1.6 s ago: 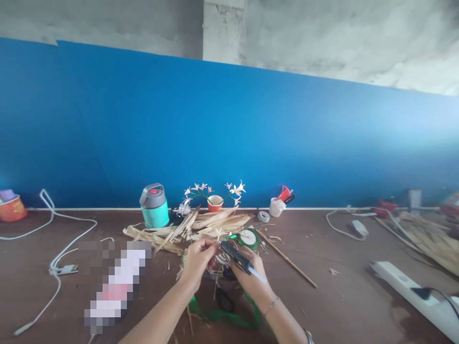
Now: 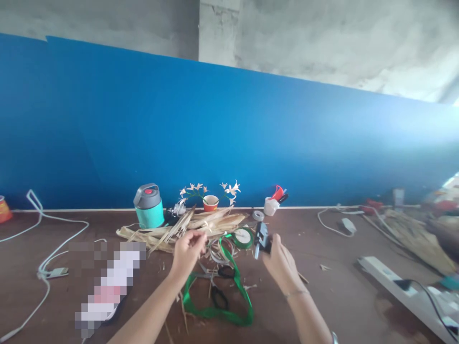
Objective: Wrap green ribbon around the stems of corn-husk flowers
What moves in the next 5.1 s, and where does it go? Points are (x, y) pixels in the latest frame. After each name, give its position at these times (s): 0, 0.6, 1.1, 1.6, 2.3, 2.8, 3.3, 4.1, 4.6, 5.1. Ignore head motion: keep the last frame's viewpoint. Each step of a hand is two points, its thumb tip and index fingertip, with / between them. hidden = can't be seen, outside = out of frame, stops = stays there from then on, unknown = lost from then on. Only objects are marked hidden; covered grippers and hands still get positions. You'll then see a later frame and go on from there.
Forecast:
black hot glue gun: (263, 240) (277, 256) stops
small corn-husk flower: (207, 227) (177, 226) (203, 240) (216, 237) (186, 237) (195, 244) (202, 254) (195, 251) (202, 250) (205, 252)
green satin ribbon: (218, 315) (218, 315) (218, 315) (218, 315) (212, 293) (216, 283) (212, 276) (206, 267) (224, 249) (235, 265)
left hand: (206, 236)/(206, 239) (195, 226)/(195, 228) (208, 252)/(205, 259) (216, 238)/(216, 242) (190, 244)/(188, 249) (194, 251)/(192, 259) (203, 267)/(198, 274) (194, 253)/(191, 261) (203, 263)/(201, 266) (205, 266)/(202, 269)
right hand: (264, 251)/(265, 243) (231, 259)/(225, 256) (206, 239)/(201, 241) (223, 231)/(220, 233) (193, 281)/(191, 284) (213, 270)/(210, 263) unknown

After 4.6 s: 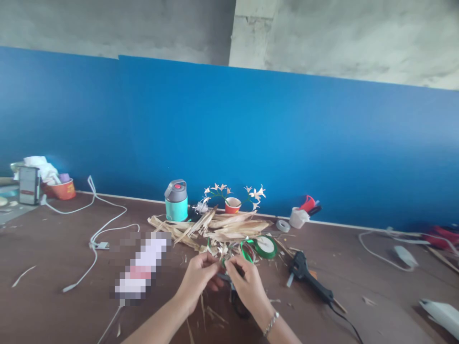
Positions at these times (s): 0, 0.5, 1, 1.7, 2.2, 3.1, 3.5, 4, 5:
small corn-husk flower: (222, 250) (225, 253) (225, 253) (228, 255) (229, 255) (230, 257) (229, 258) (231, 261) (233, 261)
green satin ribbon: (246, 254) (257, 273) (258, 274) (269, 302) (269, 304) (269, 309) stops
left hand: (223, 264)/(220, 267) (225, 268)/(221, 270) (226, 261)/(221, 270) (227, 263)/(223, 269) (227, 263)/(223, 270) (226, 264)/(223, 272) (225, 262)/(221, 270) (225, 266)/(224, 274) (223, 271)/(229, 271)
right hand: (227, 262)/(227, 273) (227, 263)/(227, 274) (228, 264)/(228, 275) (229, 263)/(228, 268) (229, 263)/(229, 271) (230, 262)/(232, 260) (232, 265)/(236, 252) stops

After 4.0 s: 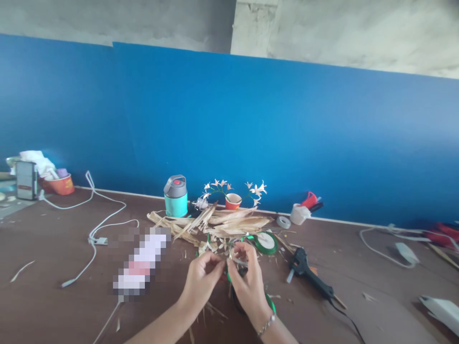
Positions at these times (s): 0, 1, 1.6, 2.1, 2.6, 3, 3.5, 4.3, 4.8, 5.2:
small corn-husk flower: (231, 257) (233, 257) (233, 256) (229, 251) (200, 226) (195, 223) (204, 228) (210, 233) (212, 235) (214, 236)
green satin ribbon: (270, 304) (270, 304) (270, 304) (270, 303) (226, 307) (219, 315) stops
left hand: (225, 262)/(224, 270) (223, 267)/(229, 267) (221, 268)/(229, 267) (219, 261)/(222, 262) (200, 237)/(197, 236) (194, 235)/(191, 233) (203, 241)/(201, 239) (209, 245)/(208, 243) (211, 247)/(209, 246) (212, 249)/(210, 247)
right hand: (234, 260)/(236, 250) (234, 260)/(235, 251) (234, 260)/(235, 250) (233, 260)/(235, 247) (220, 278)/(217, 275) (222, 266)/(223, 285) (216, 271)/(209, 274) (218, 269)/(218, 288) (219, 267)/(221, 284) (220, 266)/(219, 277)

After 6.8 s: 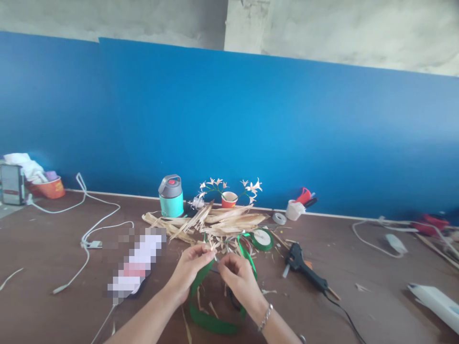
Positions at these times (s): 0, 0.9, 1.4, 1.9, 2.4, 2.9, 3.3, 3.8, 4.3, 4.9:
small corn-husk flower: (212, 247) (190, 229) (203, 238) (204, 240) (201, 237) (200, 236) (197, 233) (198, 234) (201, 236) (203, 239)
green satin ribbon: (209, 322) (214, 299) (216, 311) stops
thin floral wire: hidden hidden hidden hidden (276, 219) (280, 197) (207, 256) (205, 257) (206, 256) (208, 254)
left hand: (217, 253)/(214, 256) (196, 235)/(197, 234) (207, 245)/(205, 246) (208, 246)/(206, 249) (206, 245)/(204, 244) (203, 242)/(202, 241) (202, 239)/(203, 242) (201, 240)/(204, 245) (204, 242)/(206, 249) (208, 245)/(207, 250)
right hand: (220, 265)/(222, 273) (220, 268)/(222, 276) (251, 244)/(246, 246) (271, 239)/(265, 240) (297, 221)/(295, 224) (315, 187)/(316, 192) (217, 247)/(217, 251) (208, 254)/(211, 263) stops

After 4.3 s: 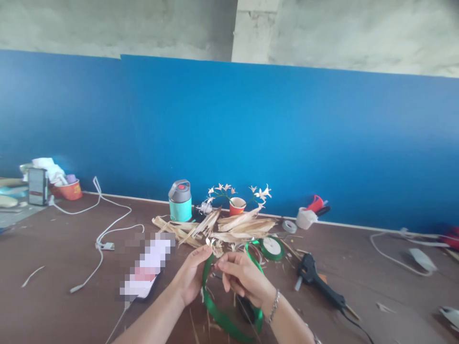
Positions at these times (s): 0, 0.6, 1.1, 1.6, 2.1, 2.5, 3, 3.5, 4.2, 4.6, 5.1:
left hand: (213, 248)/(214, 256) (216, 252)/(216, 256) (215, 251)/(218, 255) (217, 251)/(216, 256) (218, 252)/(214, 259) (217, 252)/(218, 256) (220, 256)/(222, 257) (219, 254)/(219, 257) (218, 254)/(219, 257) (218, 256)/(218, 257) (219, 258)/(219, 263)
right hand: (219, 262)/(220, 271) (219, 259)/(221, 269) (219, 258)/(222, 267) (219, 261)/(221, 267) (219, 262)/(222, 267) (221, 258)/(224, 264) (225, 260)/(223, 265) (222, 257)/(225, 264) (225, 259)/(224, 264) (221, 257)/(222, 260) (221, 252)/(224, 269)

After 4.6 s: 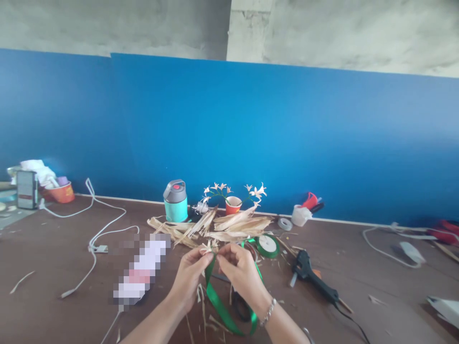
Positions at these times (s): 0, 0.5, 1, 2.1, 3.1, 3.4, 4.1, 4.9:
small corn-husk flower: (209, 247) (211, 248) (210, 249) (212, 247) (211, 247) (211, 247) (211, 244) (233, 234)
green satin ribbon: (224, 315) (225, 314) (228, 315) (229, 315) (225, 320) (227, 316) (229, 316) (219, 307)
left hand: (214, 255)/(213, 256) (215, 257)/(215, 262) (214, 256)/(213, 257) (216, 255)/(217, 258) (217, 253)/(216, 263) (217, 254)/(216, 261) (215, 253)/(214, 255) (241, 245)/(237, 252)
right hand: (217, 257)/(218, 259) (216, 251)/(220, 268) (220, 258)/(219, 265) (224, 259)/(222, 269) (220, 258)/(222, 268) (221, 259)/(221, 259) (219, 256)/(220, 259) (235, 240)/(236, 252)

